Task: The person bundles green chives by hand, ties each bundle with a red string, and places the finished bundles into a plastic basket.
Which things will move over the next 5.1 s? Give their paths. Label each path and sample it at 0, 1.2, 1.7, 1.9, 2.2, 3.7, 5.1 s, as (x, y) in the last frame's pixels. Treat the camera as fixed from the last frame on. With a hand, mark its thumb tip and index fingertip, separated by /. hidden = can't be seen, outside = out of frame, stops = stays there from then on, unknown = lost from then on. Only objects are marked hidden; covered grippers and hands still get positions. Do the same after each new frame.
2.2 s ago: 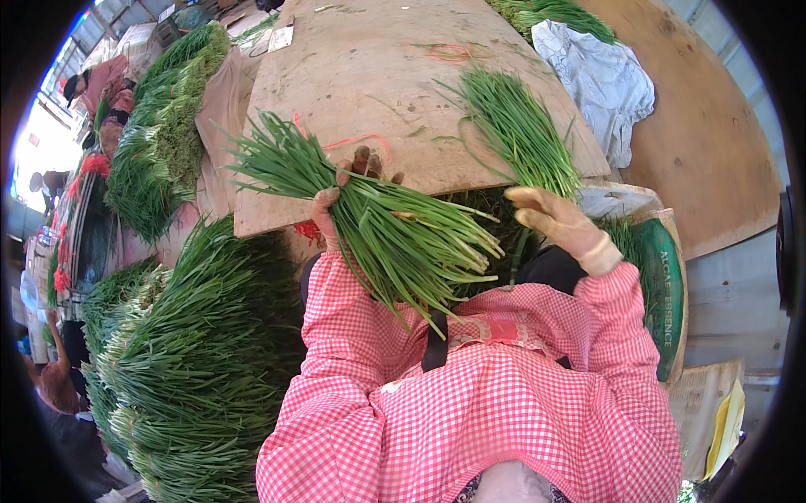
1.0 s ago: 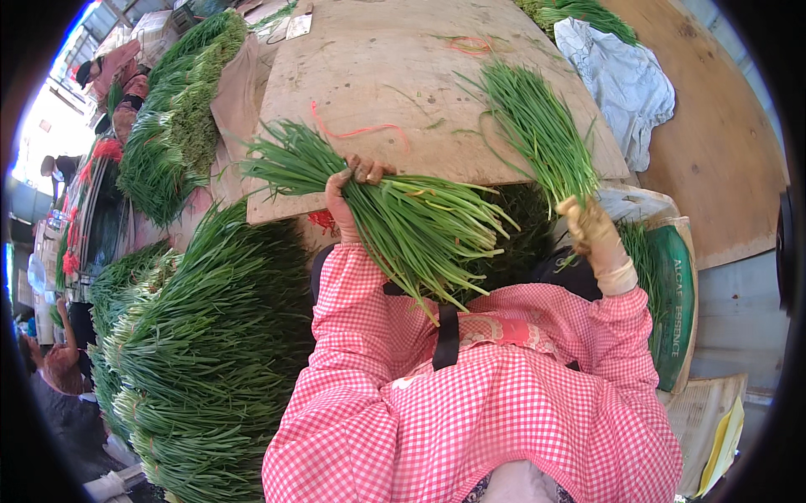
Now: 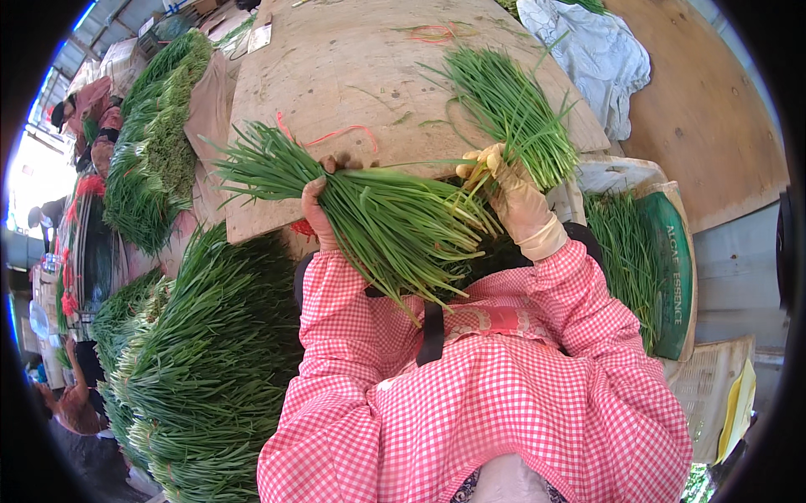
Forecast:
left hand: (319, 179)/(329, 169) (294, 181)/(302, 185) (323, 172)/(333, 173) (338, 172)/(345, 174) (326, 176)/(335, 176) (321, 172)/(329, 171) (331, 171)/(334, 174)
right hand: (496, 154)/(485, 160) (477, 230)/(471, 237) (456, 221)/(444, 221) (480, 230)/(473, 225) (537, 189)/(522, 196) (471, 207)/(462, 168) (466, 224)/(471, 203)

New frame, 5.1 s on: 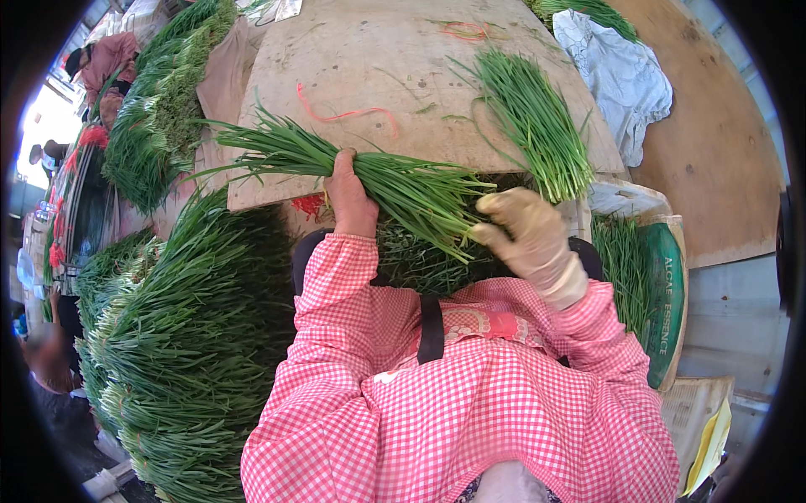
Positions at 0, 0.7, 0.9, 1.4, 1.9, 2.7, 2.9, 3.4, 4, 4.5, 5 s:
bunch of green chives: (371, 175) (368, 177) (368, 178) (365, 187) (373, 195) (364, 192) (364, 189) (362, 187) (361, 207) (375, 202) (372, 195)
left hand: (350, 149)/(353, 152) (346, 153)/(353, 156) (343, 153)/(350, 155) (331, 156)/(342, 157) (330, 156)/(344, 153) (326, 159)/(340, 154) (323, 158)/(337, 153) (316, 160)/(331, 157) (295, 170)/(302, 165) (325, 165)/(334, 162) (348, 165)/(353, 160)
right hand: (483, 223)/(491, 203) (593, 170)/(573, 178) (525, 214)/(532, 205) (477, 237)/(485, 234) (480, 202)/(472, 188) (448, 230)/(449, 206) (490, 201)/(488, 196) (443, 239)/(450, 213) (482, 245)/(466, 212) (514, 198)/(507, 195) (493, 188)/(490, 177)

